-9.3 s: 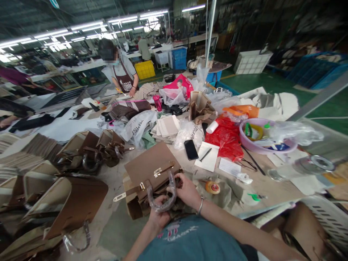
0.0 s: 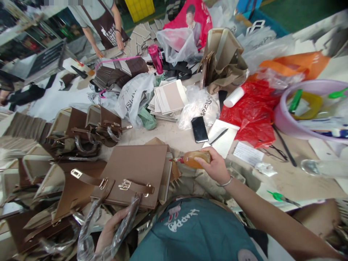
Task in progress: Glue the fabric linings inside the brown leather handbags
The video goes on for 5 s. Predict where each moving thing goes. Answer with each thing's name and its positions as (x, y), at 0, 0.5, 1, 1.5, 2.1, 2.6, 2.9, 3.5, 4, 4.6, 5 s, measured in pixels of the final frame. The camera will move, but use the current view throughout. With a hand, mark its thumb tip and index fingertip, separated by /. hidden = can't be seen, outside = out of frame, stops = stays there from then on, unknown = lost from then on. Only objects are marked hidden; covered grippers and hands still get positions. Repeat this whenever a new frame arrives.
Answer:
brown leather handbag with olive lining: (132, 178) (130, 179) (124, 169) (130, 151) (128, 150) (129, 146) (131, 144) (131, 144) (129, 148) stops
amber glue squeeze bottle: (195, 159) (193, 161) (193, 158) (192, 158) (191, 155) (191, 150) (192, 146) (193, 144) (192, 147) (194, 150) (193, 155)
left hand: (131, 208)/(130, 207) (127, 209)/(126, 209) (116, 184)/(116, 179) (122, 154)/(124, 153) (122, 154)/(123, 154) (122, 149)/(123, 150) (121, 145)/(123, 146) (120, 147)/(121, 148) (119, 154)/(122, 153) (118, 157)/(121, 158) (122, 153)/(124, 154)
right hand: (197, 159)/(200, 153) (194, 160)/(198, 155) (194, 158)/(198, 153) (193, 161)/(195, 155) (195, 161)/(195, 155) (195, 155)/(196, 149) (195, 150)/(197, 143) (196, 148)/(198, 142) (195, 151)/(195, 144) (195, 151)/(197, 145) (196, 159)/(197, 151)

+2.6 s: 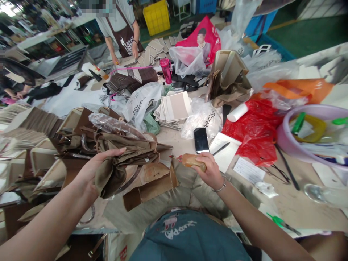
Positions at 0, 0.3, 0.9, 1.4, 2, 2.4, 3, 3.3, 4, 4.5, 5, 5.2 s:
brown leather handbag with olive lining: (132, 151) (134, 150) (134, 149) (132, 153) (132, 156) (132, 154) (135, 142) (133, 144) (133, 140) (136, 137) stops
amber glue squeeze bottle: (191, 161) (192, 157) (194, 155) (193, 158) (194, 161) (193, 166) (194, 158) (194, 154) (194, 147) (193, 146) (193, 147) (194, 141)
left hand: (126, 154)/(127, 155) (125, 149)/(127, 150) (124, 151)/(125, 152) (122, 158)/(125, 157) (121, 161)/(123, 162) (125, 157)/(127, 158) (129, 145)/(131, 145) (128, 145)/(130, 146) (130, 139)/(133, 142) (130, 137)/(132, 137) stops
right hand: (195, 167)/(196, 161) (195, 161)/(197, 155) (196, 159)/(199, 153) (195, 163)/(195, 156) (194, 163)/(197, 157) (195, 171)/(197, 163) (198, 165)/(200, 159) (197, 164)/(203, 157) (197, 158)/(200, 154) (194, 156)/(198, 150) (194, 155)/(197, 148) (195, 149)/(202, 141)

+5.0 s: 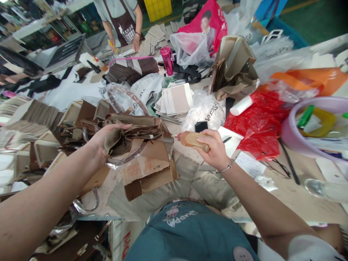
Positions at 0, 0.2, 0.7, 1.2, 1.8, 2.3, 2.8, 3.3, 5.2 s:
amber glue squeeze bottle: (194, 140) (195, 134) (194, 140) (194, 138) (193, 139) (194, 141) (193, 139) (193, 142) (194, 149)
left hand: (130, 129)/(132, 130) (130, 129)/(132, 130) (132, 128)/(135, 129) (132, 128)/(137, 128) (133, 127)/(137, 127) (134, 126)/(139, 125) (134, 127)/(138, 126) (134, 126)/(140, 126) (136, 126)/(142, 126)
right hand: (194, 148)/(197, 140) (196, 142)/(202, 134) (196, 144)/(200, 138) (196, 145)/(201, 138) (194, 145)/(198, 138) (195, 146)/(200, 139) (195, 142)/(199, 136) (195, 145)/(198, 140) (196, 148)/(200, 143)

